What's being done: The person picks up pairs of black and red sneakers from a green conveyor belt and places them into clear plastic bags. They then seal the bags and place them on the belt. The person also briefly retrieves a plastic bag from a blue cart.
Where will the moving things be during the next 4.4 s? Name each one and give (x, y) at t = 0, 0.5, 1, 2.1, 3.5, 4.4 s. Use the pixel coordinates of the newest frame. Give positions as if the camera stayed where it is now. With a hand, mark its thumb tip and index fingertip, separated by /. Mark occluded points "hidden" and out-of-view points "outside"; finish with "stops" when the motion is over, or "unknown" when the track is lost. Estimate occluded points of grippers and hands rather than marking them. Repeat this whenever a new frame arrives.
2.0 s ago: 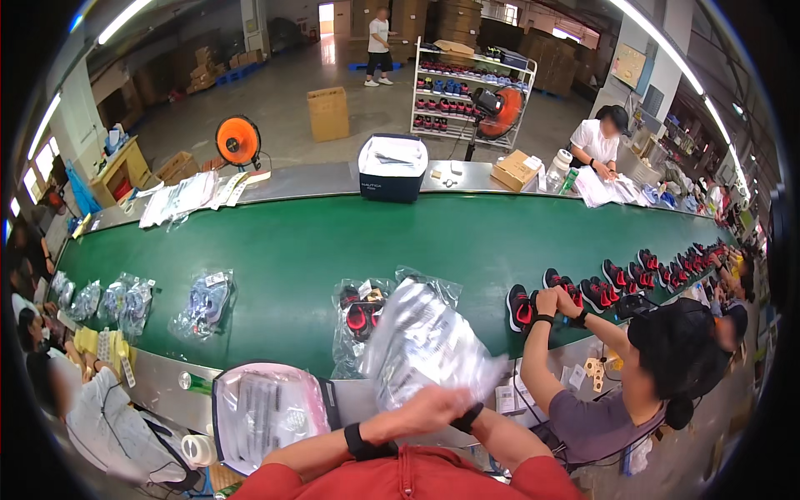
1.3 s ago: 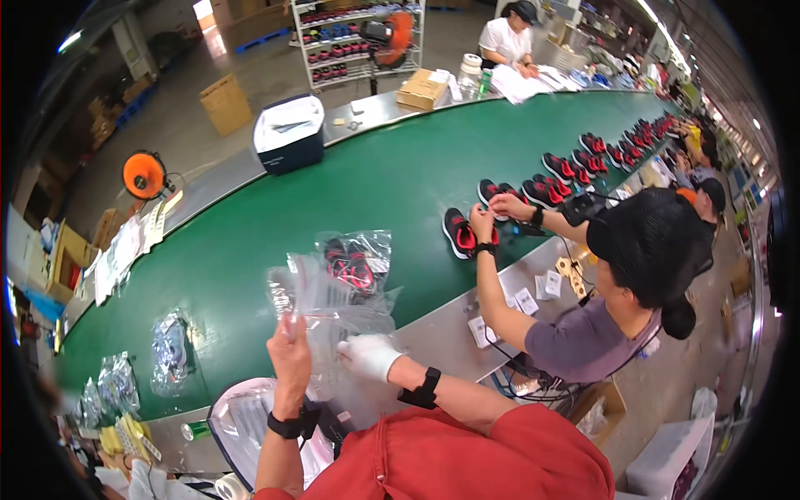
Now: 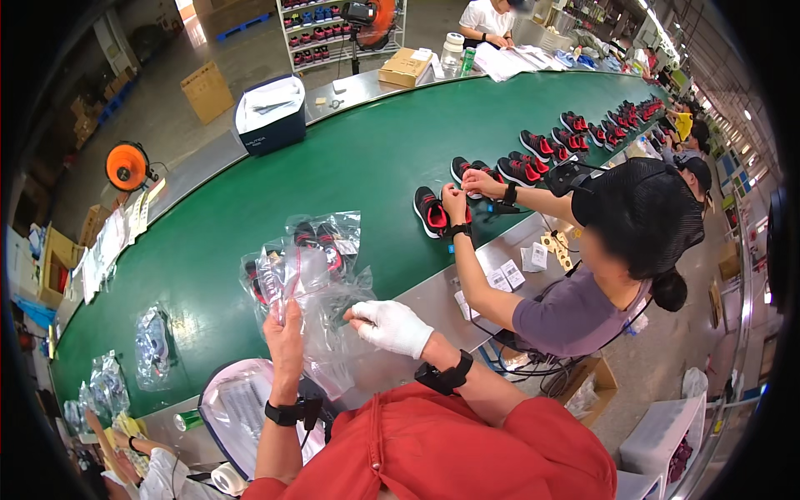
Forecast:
stack of clear plastic bags: (304, 306) (306, 299) (306, 290) (310, 247) (346, 317) (371, 269)
pair of black and red sneakers: (436, 211) (436, 211) (436, 211) (404, 233) (393, 270) (376, 226)
clear plastic bag: hidden hidden (354, 311) (336, 267) (407, 259) (379, 225)
left hand: (291, 301)/(298, 307) (292, 299)/(298, 304) (287, 289)/(295, 298) (316, 248)/(322, 251) (363, 352)/(364, 341) (392, 317)/(384, 316)
right hand: (358, 325)/(353, 319) (361, 315)/(355, 311) (384, 270)/(376, 272) (461, 234)/(432, 228) (376, 314)/(384, 298) (351, 275)/(347, 270)

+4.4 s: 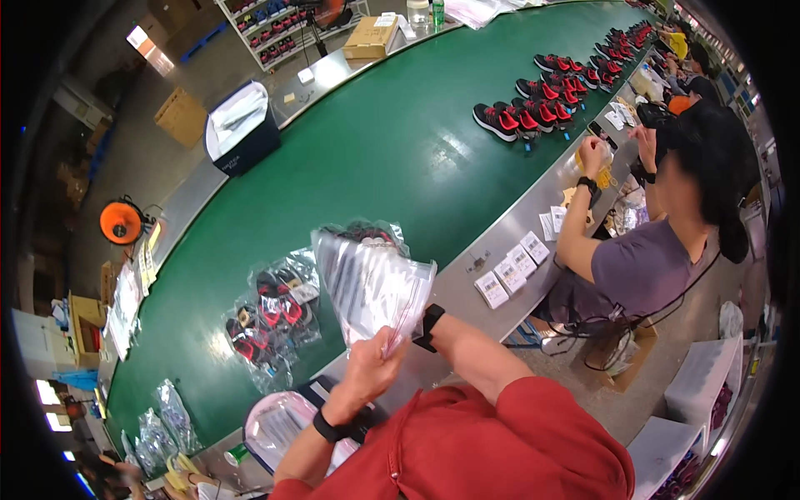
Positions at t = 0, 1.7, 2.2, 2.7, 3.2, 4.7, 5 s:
stack of clear plastic bags: (372, 287) (356, 295) (400, 310) (365, 302) (386, 344) (383, 343) (393, 341)
pair of black and red sneakers: (369, 237) (317, 331) stops
clear plastic bag: (372, 235) (319, 332) stops
left hand: (406, 338)/(398, 338) (362, 313)/(370, 323) (413, 365)/(402, 368) (361, 325)/(359, 338) (379, 356)/(379, 365) (375, 359)/(374, 366) (391, 359)/(391, 368)
right hand: (356, 291)/(352, 284) (400, 338)/(397, 321) (401, 307)/(403, 295) (380, 356)/(379, 348) unknown

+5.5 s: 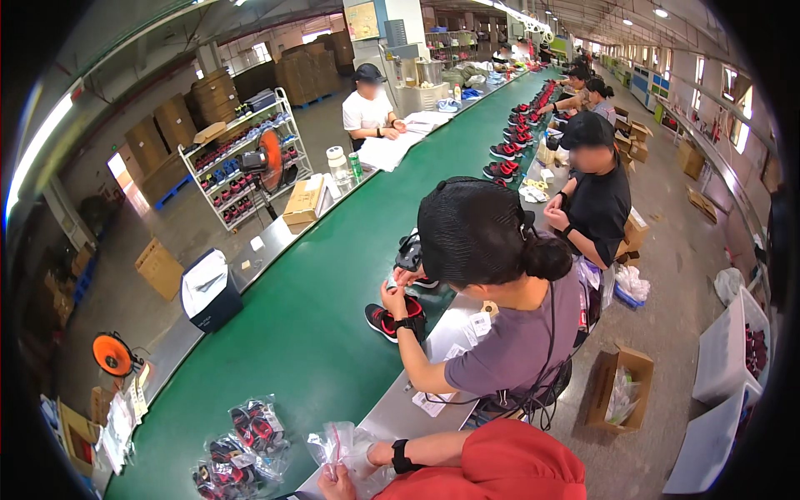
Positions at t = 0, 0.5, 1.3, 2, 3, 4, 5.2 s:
stack of clear plastic bags: (338, 450) (339, 443) (347, 437) (305, 442) (284, 401) (296, 369) (284, 395)
pair of black and red sneakers: (394, 319) (394, 319) (394, 319) (394, 319) (358, 337) (346, 416) (284, 385)
clear plastic bag: hidden hidden hidden (337, 457) (349, 424) (356, 425) (283, 383)
left hand: (340, 465)/(343, 470) (347, 459)/(346, 457) (350, 451)/(351, 452) (297, 441)/(302, 450) (278, 407)/(284, 418) (299, 379)/(302, 379) (309, 404)/(308, 413)

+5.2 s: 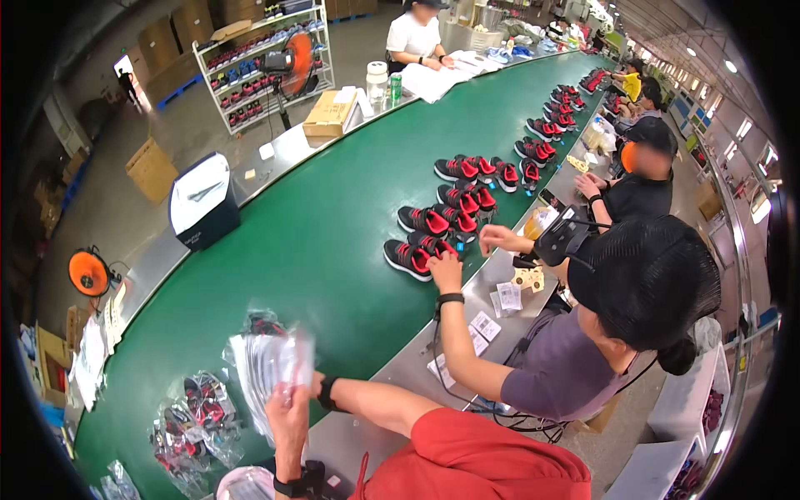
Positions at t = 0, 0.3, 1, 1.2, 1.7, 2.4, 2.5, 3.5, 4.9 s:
stack of clear plastic bags: (272, 372) (281, 396) (243, 403) (279, 400) (305, 411) (270, 417) (270, 418) (274, 426) (261, 411)
pair of black and red sneakers: (265, 330) (228, 373) stops
pair of black and red sneakers: (416, 256) (416, 256) (416, 256) (416, 256) (416, 256) (416, 256) (416, 256) (416, 256) (320, 389)
clear plastic bag: (262, 325) (236, 381) stops
clear plastic bag: hidden hidden hidden hidden hidden hidden hidden (310, 428) (294, 439)
left hand: (302, 386)/(299, 394) (277, 393)/(286, 397) (238, 411)/(247, 413) (310, 410)/(312, 405) (339, 432)/(337, 423) (273, 420)/(274, 415) (275, 421)/(275, 416) (261, 429)/(269, 436) (266, 402)/(274, 399)
right hand: (277, 388)/(281, 385) (309, 396)/(314, 403) (326, 394)/(321, 380) (298, 425)/(286, 416) (319, 386)/(313, 380) (303, 427)/(300, 424) (303, 422)/(299, 420) (361, 362)/(364, 343) (331, 408)/(332, 394)

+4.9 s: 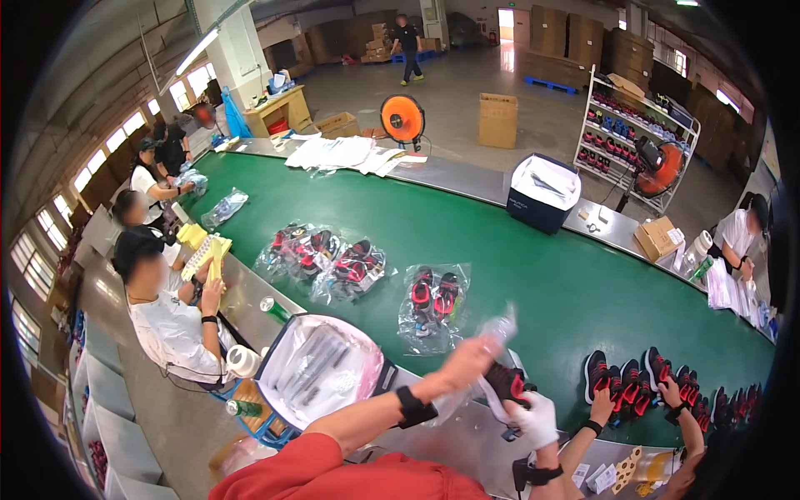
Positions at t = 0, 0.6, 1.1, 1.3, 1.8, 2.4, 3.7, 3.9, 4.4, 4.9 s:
stack of clear plastic bags: (481, 352) (473, 363) (491, 362) (474, 387) (486, 347) (491, 384) (489, 363) (484, 360) (481, 394) (475, 403)
pair of black and red sneakers: (505, 387) (492, 404) (452, 414) (432, 399) (451, 363) (472, 316) stops
clear plastic bag: (465, 390) (468, 396) (455, 404) (428, 396) (447, 367) (467, 330) stops
left hand: (499, 355)/(498, 358) (511, 405)/(513, 400) (522, 365)/(518, 366) (519, 437)/(522, 430) (525, 391)/(523, 382) (504, 364)/(508, 370) (484, 371)/(481, 375) (478, 367)/(470, 376) (481, 414)/(480, 415) (477, 425)/(471, 430)
right hand: (506, 406)/(512, 400) (486, 410)/(496, 406) (446, 433)/(449, 410) (454, 423)/(459, 399) (496, 375)/(503, 362) (503, 387)/(494, 392) (467, 409)/(468, 403) (473, 408)/(472, 398) outside/(511, 497) outside

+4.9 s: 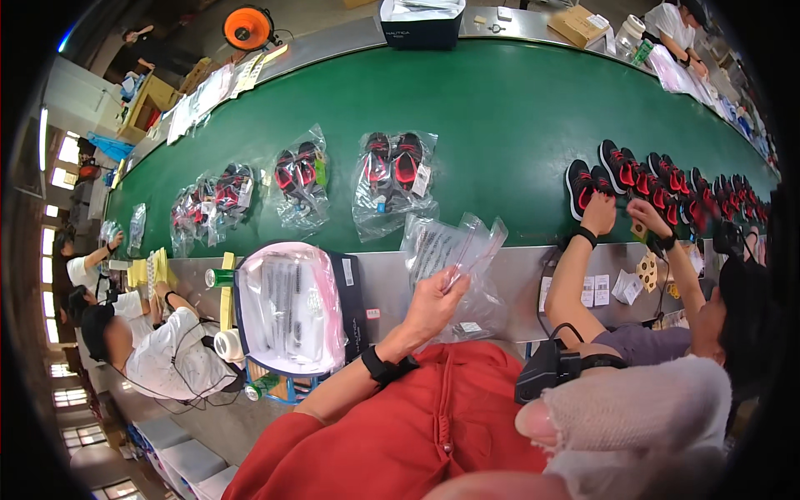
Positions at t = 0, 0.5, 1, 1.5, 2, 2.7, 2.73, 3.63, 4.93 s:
stack of clear plastic bags: (450, 256) (449, 274) (440, 276) (432, 279) (427, 282) (432, 278) (437, 278) (464, 196) (490, 171)
pair of black and red sneakers: (588, 187) (588, 187) (588, 187) (588, 187) (588, 187) (588, 187) (588, 187) (588, 187) (618, 146)
left hand: (465, 280)/(462, 288) (464, 293)/(460, 296) (457, 295)/(448, 302) (451, 298)/(440, 305) (446, 305)/(434, 310) (452, 298)/(443, 306) (454, 297)/(444, 304) (461, 215)/(464, 223) (477, 163)/(476, 177)
right hand: outside outside outside outside outside outside outside/(221, 498) (490, 258)/(488, 244) (592, 193)/(585, 192)

